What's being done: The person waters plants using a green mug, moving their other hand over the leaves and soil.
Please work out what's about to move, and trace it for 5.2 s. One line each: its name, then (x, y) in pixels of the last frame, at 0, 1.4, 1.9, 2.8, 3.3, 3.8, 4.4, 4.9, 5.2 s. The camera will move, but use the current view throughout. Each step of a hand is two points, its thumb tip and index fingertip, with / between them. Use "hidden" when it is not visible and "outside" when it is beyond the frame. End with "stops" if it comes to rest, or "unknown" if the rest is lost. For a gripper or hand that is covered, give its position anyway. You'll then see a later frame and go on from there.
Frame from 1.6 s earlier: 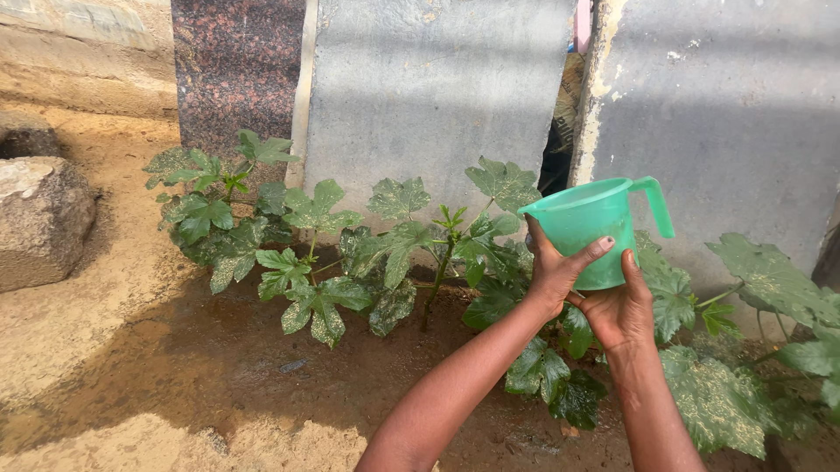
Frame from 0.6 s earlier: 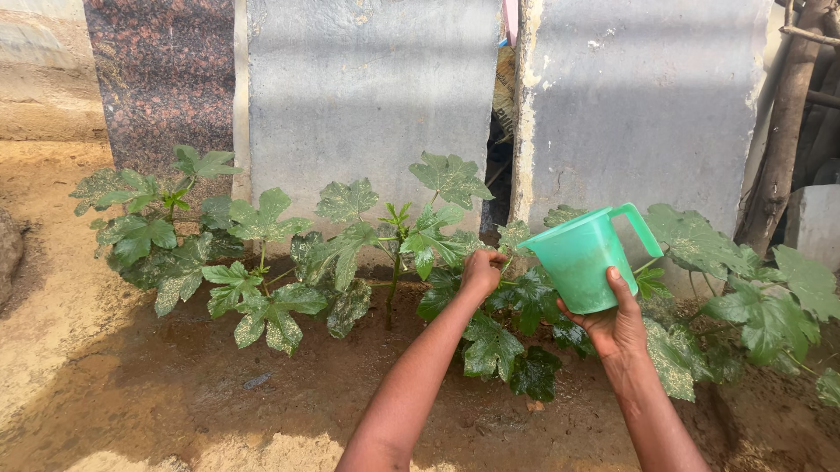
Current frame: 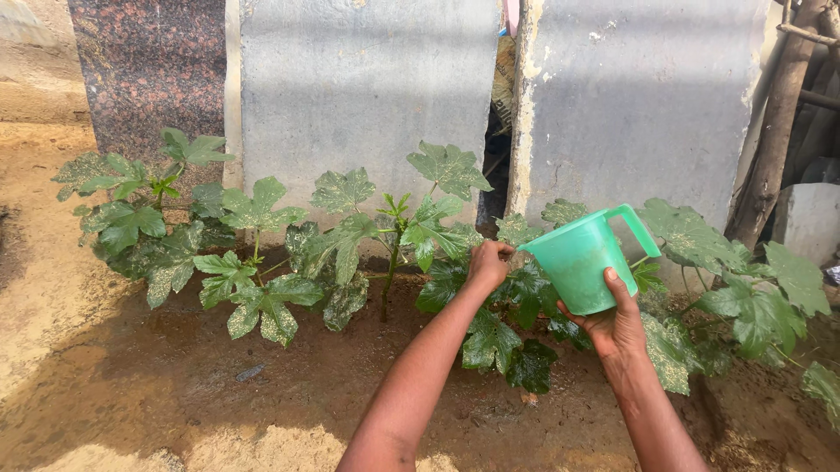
green plastic mug: (581, 262) (793, 252) (743, 272) (768, 257) outside outside outside outside outside
left hand: (503, 269)/(511, 253) (604, 311)/(613, 312) (586, 307)/(589, 309) (600, 296)/(597, 296) (650, 303)/(659, 291) (730, 382)/(749, 356) (692, 397)/(716, 363) (704, 407)/(720, 372) (755, 418)/(776, 382)
right hand: (606, 277)/(609, 264) (825, 266)/(828, 263) (770, 285)/(776, 285) (794, 270)/(795, 270) outside outside outside outside outside

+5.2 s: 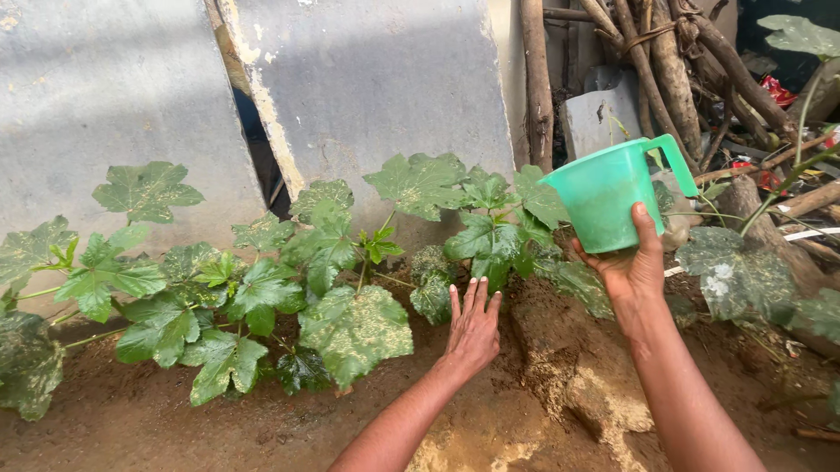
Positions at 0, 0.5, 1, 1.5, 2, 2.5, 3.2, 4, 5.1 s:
green plastic mug: (605, 197) (839, 192) outside outside outside outside outside outside outside
left hand: (483, 332)/(494, 295) (554, 325)/(575, 284) (676, 316)/(693, 287) (707, 356)/(735, 315) (765, 359)/(807, 332) (757, 363)/(786, 340) (753, 369)/(777, 341) (745, 368)/(770, 334) (612, 328)/(634, 280)
right hand: (635, 214)/(626, 206) outside outside outside outside outside outside outside outside

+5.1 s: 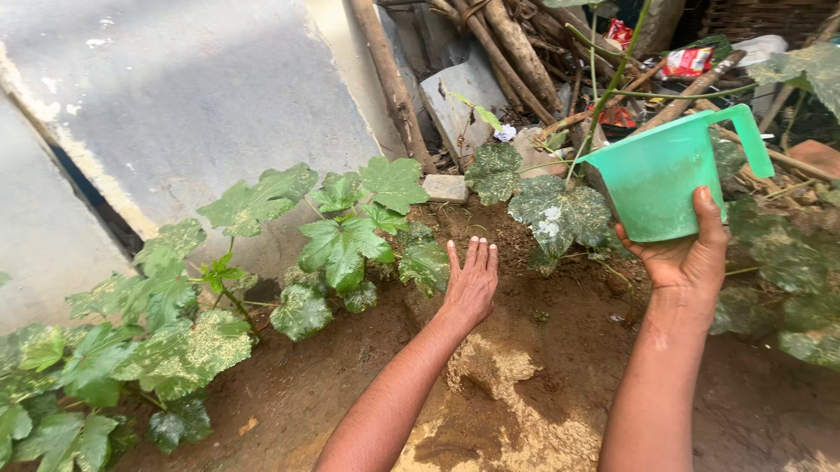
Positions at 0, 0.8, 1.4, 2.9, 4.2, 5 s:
green plastic mug: (659, 178) (485, 170) (413, 184) (333, 175) (219, 216) (204, 223)
left hand: (483, 295)/(490, 246) (367, 295)/(359, 285) (373, 345)/(377, 324) (239, 339)/(230, 297) (250, 391)/(265, 363) (245, 392)/(260, 364)
right hand: (700, 195)/(682, 174) (512, 176)/(508, 167) (428, 192)/(454, 183) (350, 176)/(364, 161) (221, 221)/(262, 206) (202, 231)/(256, 209)

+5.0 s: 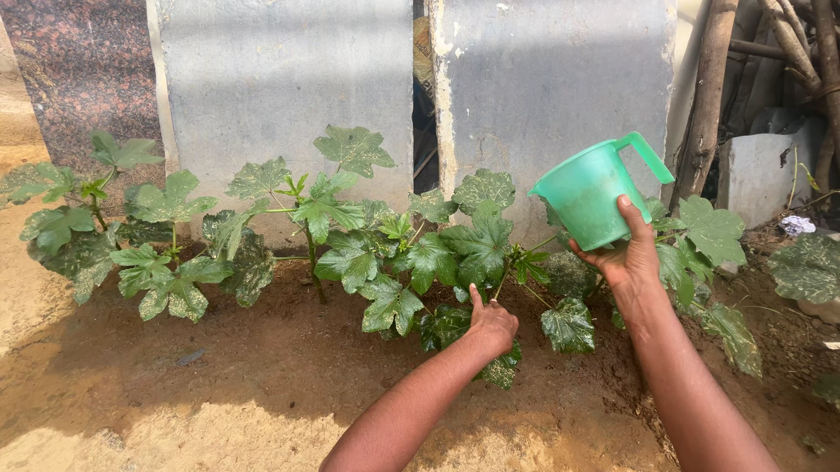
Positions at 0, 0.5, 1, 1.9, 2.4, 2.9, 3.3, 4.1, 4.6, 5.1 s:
green plastic mug: (589, 195) (591, 196) (587, 182) (499, 183) (477, 187) (472, 183) (470, 180) (450, 157) (436, 110) (386, 92)
left hand: (495, 341)/(507, 324) (494, 339)/(501, 328) (499, 323)/(519, 281) (424, 295)/(432, 271) (421, 304)/(426, 286) (417, 296)/(420, 275) (388, 261)/(396, 232) (369, 232)/(356, 197) (382, 240)/(358, 196) (332, 223)/(320, 186)
right hand: (618, 205)/(621, 201) (617, 205)/(626, 202) (620, 194)/(614, 192) (523, 189)/(526, 187) (496, 194)/(508, 191) (494, 190)/(500, 189) (490, 190)/(503, 187) (460, 167)/(482, 166) (450, 120)/(467, 120) (403, 99)/(418, 101)

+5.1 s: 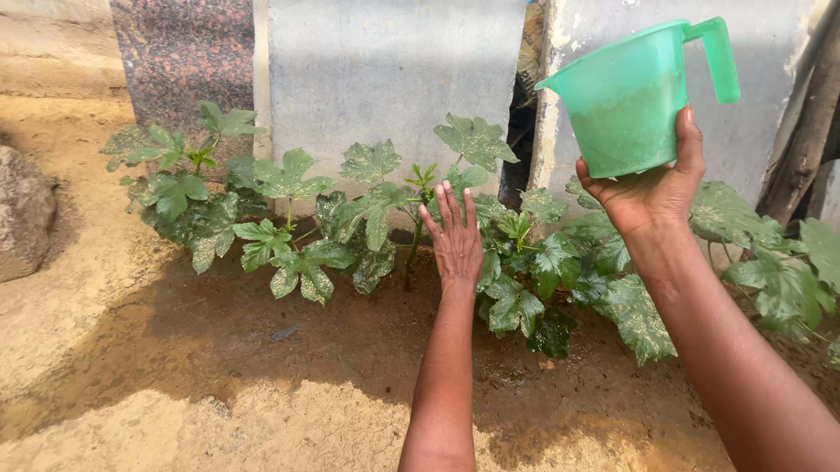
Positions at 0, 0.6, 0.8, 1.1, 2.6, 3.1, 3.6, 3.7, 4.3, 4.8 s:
green plastic mug: (623, 101) (532, 140) (514, 144) (508, 147) (540, 122) (518, 108) (483, 104) (470, 108) (427, 136) (383, 123)
left hand: (466, 226)/(463, 186) (400, 224)/(391, 188) (392, 232)/(391, 211) (400, 231)/(401, 220) (391, 232)/(391, 201) (344, 241)/(340, 220) (281, 225)/(271, 208) (272, 234)/(259, 217) (309, 225)/(291, 199) (285, 236)/(286, 210)
right hand: (683, 116)/(641, 112) (575, 145)/(551, 143) (552, 149)/(535, 148) (541, 153)/(530, 153) (589, 129)/(560, 126) (566, 121)/(532, 122) (530, 114)/(500, 115) (519, 116)/(487, 116) (466, 141)/(442, 139) (413, 128)/(410, 126)

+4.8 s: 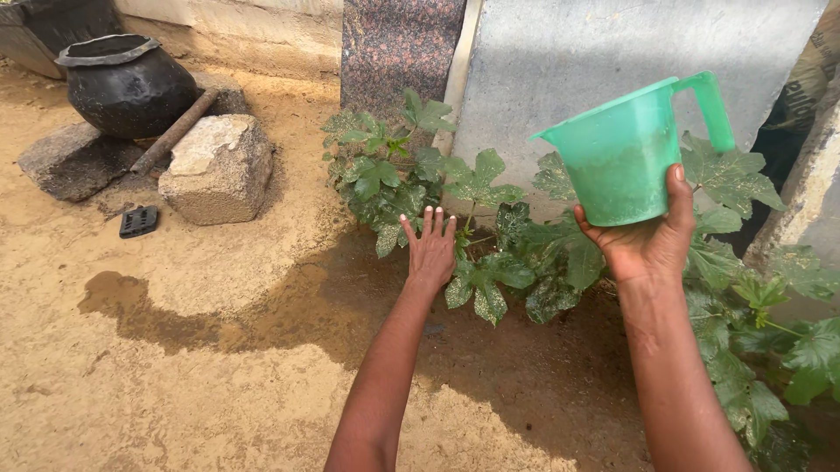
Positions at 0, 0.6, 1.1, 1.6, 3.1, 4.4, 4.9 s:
green plastic mug: (617, 155) (542, 185) (528, 192) (523, 193) (675, 168) (763, 196) (747, 197)
left hand: (446, 243)/(451, 216) (460, 254)/(461, 230) (456, 253)/(463, 229) (456, 256)/(465, 230) (490, 235)/(493, 205) (602, 227)/(590, 202) (596, 230)/(585, 206)
right hand: (674, 173)/(642, 159) (570, 199)/(570, 194) (547, 207)/(570, 206) (540, 207)/(573, 205) (724, 184)/(723, 189) (817, 211)/(798, 218) (792, 212)/(789, 220)

